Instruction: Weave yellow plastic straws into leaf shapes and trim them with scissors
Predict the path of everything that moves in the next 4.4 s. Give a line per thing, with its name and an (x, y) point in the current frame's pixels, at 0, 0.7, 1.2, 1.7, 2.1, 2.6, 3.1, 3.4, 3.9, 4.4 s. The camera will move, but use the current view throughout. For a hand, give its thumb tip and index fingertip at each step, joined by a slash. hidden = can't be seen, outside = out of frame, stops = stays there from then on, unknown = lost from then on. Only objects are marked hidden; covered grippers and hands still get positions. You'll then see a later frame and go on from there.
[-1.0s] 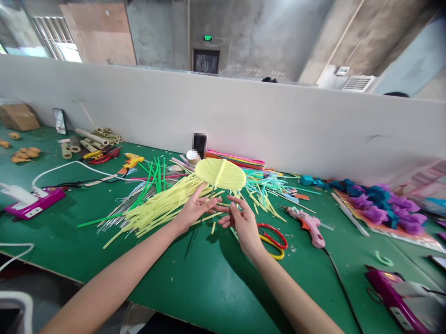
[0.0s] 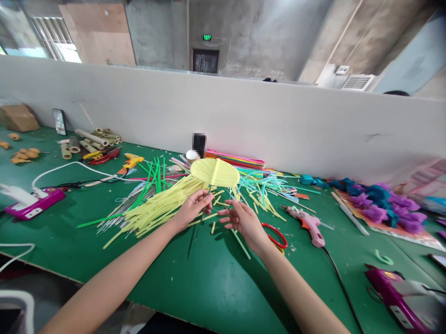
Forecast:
yellow woven leaf with wire stem: (215, 173) (222, 176) (213, 168) (230, 167) (238, 163) (261, 172) (242, 173) (232, 179) (228, 181) (218, 178)
left hand: (213, 197)/(214, 199) (216, 202)/(218, 203) (212, 196)/(212, 191) (216, 209)/(221, 189) (219, 212)/(228, 202) (221, 213)/(218, 211) (219, 200)/(216, 209) (218, 201)/(216, 208) (221, 207)/(216, 214) (218, 205)/(213, 211)
right hand: (232, 200)/(226, 202) (232, 199)/(224, 200) (241, 196)/(243, 190) (212, 211)/(220, 193) (232, 196)/(229, 191) (238, 195)/(239, 192) (222, 207)/(222, 199) (221, 207)/(215, 210) (219, 212)/(217, 219) (222, 210)/(219, 218)

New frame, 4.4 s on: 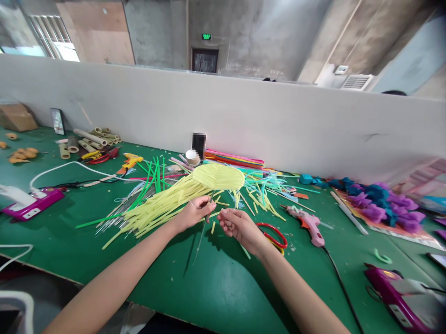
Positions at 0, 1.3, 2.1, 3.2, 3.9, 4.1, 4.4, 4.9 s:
yellow woven leaf with wire stem: (218, 177) (215, 172) (220, 177) (223, 171) (230, 167) (232, 168) (204, 178) (202, 178)
left hand: (218, 205)/(213, 211) (216, 203)/(212, 207) (219, 209)/(213, 214) (217, 205)/(222, 192) (216, 201)/(220, 191) (216, 202)/(217, 189) (196, 181)/(201, 180) (194, 180)/(196, 177)
right hand: (222, 209)/(219, 218) (231, 200)/(222, 215) (245, 193)/(230, 196) (226, 202)/(223, 203) (230, 200)/(229, 201) (231, 200)/(230, 201) (221, 210)/(218, 209) (220, 209)/(218, 209)

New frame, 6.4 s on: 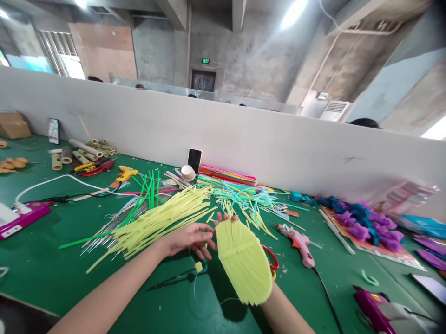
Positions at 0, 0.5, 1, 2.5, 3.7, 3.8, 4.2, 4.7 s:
yellow woven leaf with wire stem: (242, 260) (234, 258) (229, 231) (227, 228) (210, 243) stops
left hand: (212, 234)/(217, 234) (211, 226)/(212, 229) (205, 216)/(203, 218) (209, 225)/(210, 236) (193, 209)/(195, 207) (198, 213)/(201, 211) (195, 230)/(201, 234) (177, 250)/(176, 259)

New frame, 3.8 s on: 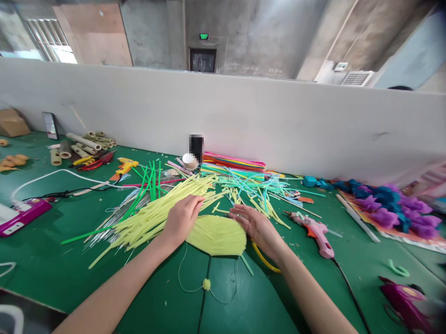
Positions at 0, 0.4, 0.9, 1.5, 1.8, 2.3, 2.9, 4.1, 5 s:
yellow woven leaf with wire stem: (217, 236) (217, 235) (216, 235) (220, 224) stops
single yellow straw: hidden hidden (182, 249) (189, 241) (187, 235) (197, 238) (195, 231) (206, 237) (211, 239)
left hand: (201, 204)/(205, 202) (199, 223)/(206, 227) (179, 245)/(180, 253) (200, 244)/(206, 246) (208, 239)/(208, 242) (210, 243)/(210, 233) (196, 229)/(201, 227) (216, 251)/(220, 246) (224, 245)/(226, 246)
right hand: (243, 206)/(236, 206) (239, 223)/(236, 218) (236, 239)/(230, 236) (230, 256)/(224, 249) (235, 250)/(233, 254) (242, 241)/(240, 244) (248, 234)/(247, 238) (243, 240)/(243, 236) (240, 241)/(240, 236)

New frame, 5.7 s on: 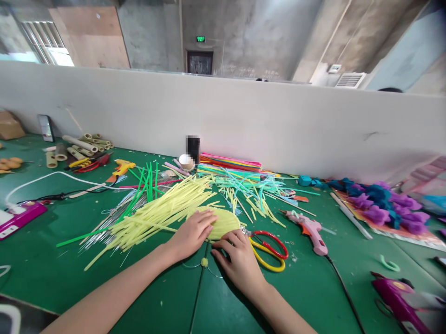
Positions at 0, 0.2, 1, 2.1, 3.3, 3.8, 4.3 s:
left hand: (213, 227)/(222, 218) (214, 231)/(223, 220) (196, 234)/(220, 221) (181, 228)/(179, 231) (206, 219)/(208, 220) (208, 223)/(209, 223) (210, 227)/(209, 227)
right hand: (215, 249)/(213, 248) (217, 247)/(215, 249) (226, 240)/(224, 244) (243, 234)/(245, 233) (223, 224)/(217, 226) (216, 226)/(212, 220) (213, 230)/(215, 230)

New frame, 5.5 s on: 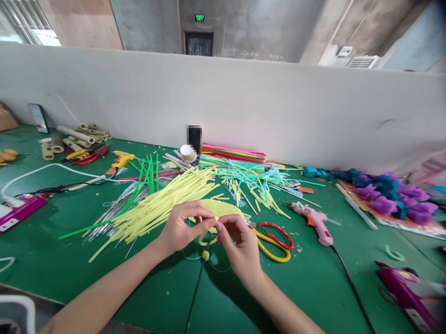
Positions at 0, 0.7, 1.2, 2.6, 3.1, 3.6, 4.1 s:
single yellow straw: (207, 244) (205, 245) (203, 243) (221, 236) (223, 227) (225, 231) (219, 232)
left hand: (215, 221)/(217, 222) (212, 216)/(213, 219) (207, 207)/(207, 210) (225, 224)/(224, 223) (224, 236)/(223, 234) (225, 236)/(227, 236) (226, 239)/(224, 230)
right hand: (219, 226)/(218, 226) (208, 251)/(210, 255) (205, 257)/(204, 250) (231, 246)/(237, 257) (231, 240)/(227, 239) (229, 243)/(225, 240) (226, 244)/(230, 250)

